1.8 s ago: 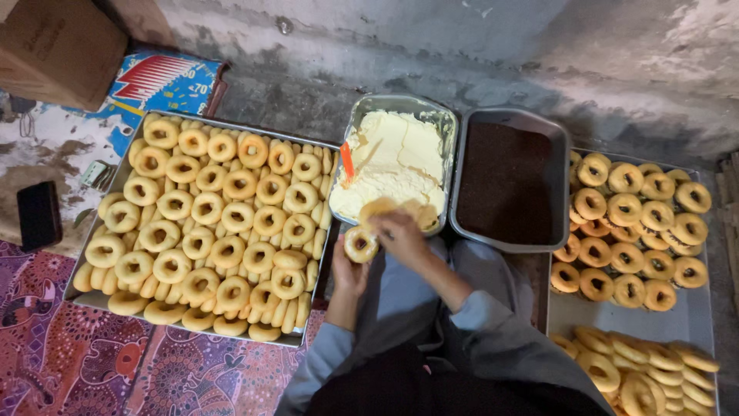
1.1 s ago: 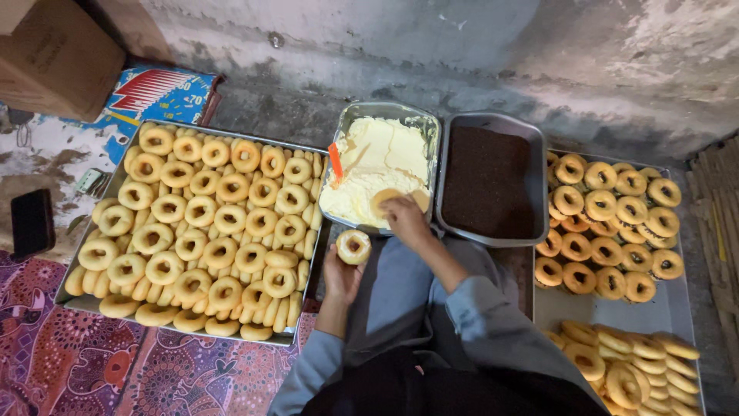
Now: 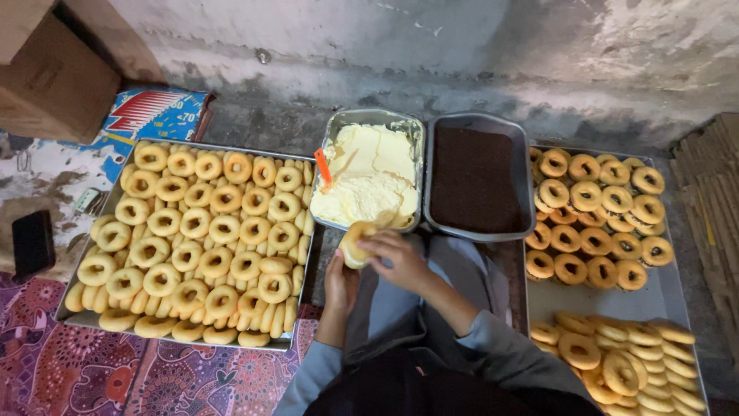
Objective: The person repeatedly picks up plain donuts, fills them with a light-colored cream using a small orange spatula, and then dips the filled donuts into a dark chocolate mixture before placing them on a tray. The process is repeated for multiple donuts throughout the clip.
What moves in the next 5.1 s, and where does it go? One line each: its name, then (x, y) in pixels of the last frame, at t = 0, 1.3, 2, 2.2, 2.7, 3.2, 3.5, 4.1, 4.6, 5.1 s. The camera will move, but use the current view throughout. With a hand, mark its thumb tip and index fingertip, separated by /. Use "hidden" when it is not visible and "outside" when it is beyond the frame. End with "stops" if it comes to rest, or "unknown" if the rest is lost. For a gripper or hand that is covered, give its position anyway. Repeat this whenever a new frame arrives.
pale golden ring donut: (352, 254) (412, 241) (474, 205) (475, 197) (492, 206) hidden hidden hidden hidden hidden
pale golden ring donut: (361, 238) (418, 224) (507, 208) (500, 200) (496, 201) (683, 285) (674, 285) (660, 275) stops
left hand: (337, 250)/(352, 239) (400, 231)/(412, 225) (472, 204)/(467, 208) (459, 196)/(472, 195) (476, 200)/(485, 205) (466, 205)/(469, 191) (447, 253)/(444, 234) (444, 252)/(441, 237) (441, 255)/(437, 242) (440, 275)/(440, 259)
right hand: (370, 258)/(361, 241) (429, 238)/(424, 224) (530, 208)/(527, 200) (512, 201)/(513, 190) (521, 199)/(517, 194) (701, 280)/(698, 284) (691, 276)/(683, 279) (671, 262)/(690, 282) (554, 313)/(574, 302) (543, 297)/(551, 285)

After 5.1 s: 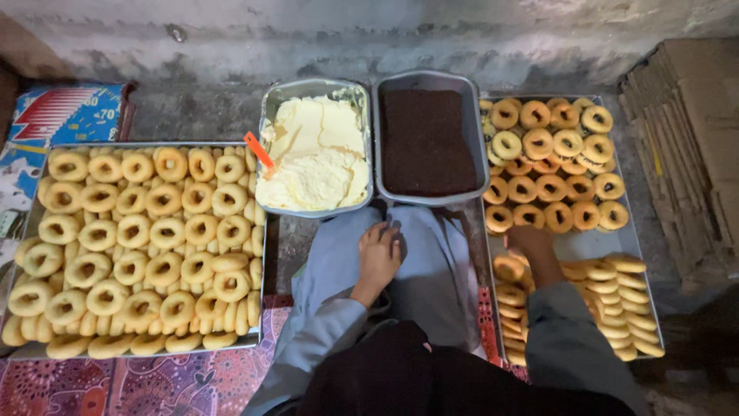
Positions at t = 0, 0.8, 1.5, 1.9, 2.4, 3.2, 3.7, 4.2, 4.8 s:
golden ring donut: hidden hidden hidden (313, 248) (299, 238) (298, 224) (301, 225) (303, 224) (306, 220)
golden ring donut: hidden (533, 260) (355, 245) (329, 229) (302, 203) (301, 191) (304, 190) (309, 187) (312, 194)
left hand: (397, 243)/(395, 227) (386, 254)/(381, 236) (335, 229)/(359, 219) (287, 231)/(319, 220) (278, 227)/(295, 224) (273, 225)/(290, 210) (280, 225)/(293, 210) (284, 226)/(297, 212) (286, 224)/(301, 210)
right hand: (503, 244)/(510, 232) (500, 257)/(514, 244) (365, 253)/(358, 243) (336, 217)/(332, 225) (309, 218)/(299, 206) (309, 205)/(299, 198) (310, 206)/(301, 197) (311, 204)/(304, 194) (319, 213)/(309, 203)

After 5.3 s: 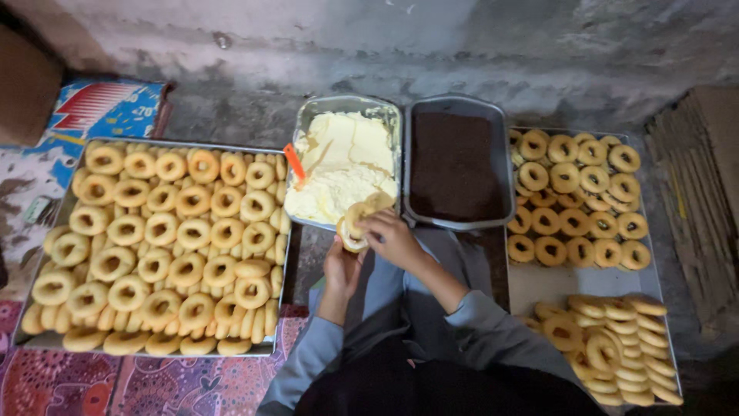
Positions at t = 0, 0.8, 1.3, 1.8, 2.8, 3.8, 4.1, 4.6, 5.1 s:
golden ring donut: (352, 236) (448, 165) (449, 169) (451, 180) (455, 190) hidden hidden hidden hidden
golden ring donut: (361, 217) (478, 189) (479, 188) (452, 176) (453, 184) (535, 205) stops
left hand: (335, 235)/(351, 223) (452, 172)/(445, 172) (433, 167)/(444, 163) (435, 179)/(447, 177) (441, 186)/(452, 185) (424, 196)/(421, 185) (413, 206)/(412, 195) (414, 216)/(413, 205) (458, 268)/(453, 247)
right hand: (367, 235)/(359, 223) (489, 186)/(488, 177) (492, 188)/(493, 176) (468, 180)/(468, 165) (479, 178)/(481, 173) (559, 211)/(570, 213) (587, 298)/(599, 300) (575, 301)/(590, 299) (529, 263)/(512, 256)

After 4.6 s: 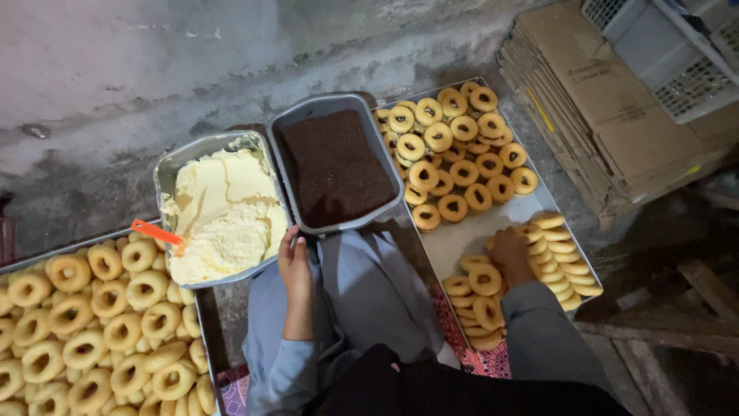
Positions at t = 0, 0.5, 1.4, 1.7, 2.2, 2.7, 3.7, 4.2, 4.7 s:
golden ring donut: hidden (402, 252) (232, 294) (222, 301) (218, 301) (213, 304) (226, 295) (239, 293) (312, 220)
golden ring donut: hidden (409, 235) (228, 245) (216, 281) (218, 284) (213, 286) (221, 257) (241, 276) (351, 191)
left hand: (302, 239)/(297, 228) (360, 272)/(351, 253) (212, 304)/(222, 286) (199, 305)/(216, 284) (198, 305)/(210, 284) (195, 306)/(209, 284) (210, 308)/(214, 289) (215, 293)/(230, 276) (305, 218)/(313, 221)
right hand: (487, 248)/(500, 240) (421, 239)/(407, 237) (219, 264)/(209, 254) (218, 303)/(205, 292) (223, 304)/(213, 294) (216, 301)/(208, 290) (221, 281)/(211, 272) (248, 295)/(238, 286) (346, 195)/(344, 187)

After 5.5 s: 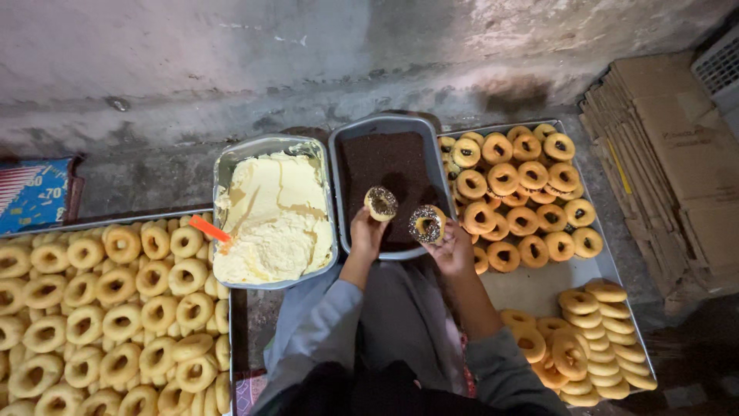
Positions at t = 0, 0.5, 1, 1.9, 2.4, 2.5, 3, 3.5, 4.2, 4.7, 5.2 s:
golden ring donut: (380, 203) (387, 217) hidden hidden hidden hidden hidden hidden hidden hidden hidden
golden ring donut: (427, 224) (391, 204) (440, 212) (504, 208) stops
golden ring donut: hidden hidden hidden hidden hidden hidden (394, 317) (311, 329) (257, 301) stops
golden ring donut: hidden hidden hidden hidden (569, 303) (566, 301) (409, 308) (314, 309) (253, 266) (269, 256) (287, 252)
left hand: (366, 209)/(375, 202) (380, 217)/(391, 210) (398, 221)/(397, 213) (357, 232)/(355, 221) (356, 249)/(354, 238) (357, 253)/(357, 244) (390, 284)/(401, 276) (299, 305)/(322, 289) (232, 309)/(244, 293) (228, 312)/(241, 297) (234, 314)/(247, 294)
right hand: (448, 225)/(444, 218) (395, 222)/(393, 212) (458, 214)/(451, 211) (545, 220)/(561, 227) (565, 291)/(602, 312) (562, 287)/(597, 303) (395, 328)/(403, 301) (309, 340)/(304, 324) (254, 281)/(246, 272) (273, 270)/(262, 263) (285, 266)/(276, 259)

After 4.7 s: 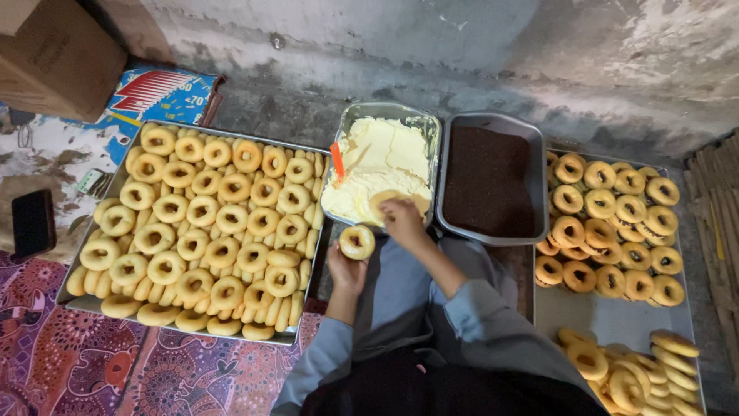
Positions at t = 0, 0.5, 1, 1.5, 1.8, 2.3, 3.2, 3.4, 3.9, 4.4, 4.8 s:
golden ring donut: (357, 242) (361, 243) (363, 243) (384, 243) (414, 243) (490, 208) (484, 203) hidden hidden hidden hidden
golden ring donut: (386, 203) (401, 205) (404, 205) (404, 225) (464, 210) (516, 212) (489, 195) (534, 214) (644, 246) (632, 243) (632, 243)
left hand: (335, 241)/(349, 231) (340, 243)/(354, 231) (344, 247)/(358, 235) (365, 242)/(381, 235) (398, 241)/(410, 236) (486, 212)/(491, 195) (472, 202)/(481, 196) (476, 210)/(483, 201) (460, 207)/(461, 211) (465, 204)/(463, 200) (482, 217)/(460, 183)
right hand: (387, 216)/(381, 206) (398, 216)/(393, 207) (402, 217)/(396, 206) (407, 246)/(406, 233) (466, 217)/(466, 208) (534, 214)/(530, 206) (508, 198)/(508, 192) (554, 218)/(541, 211) (657, 246)/(652, 245) (671, 270)/(703, 283) (676, 327)/(727, 362)

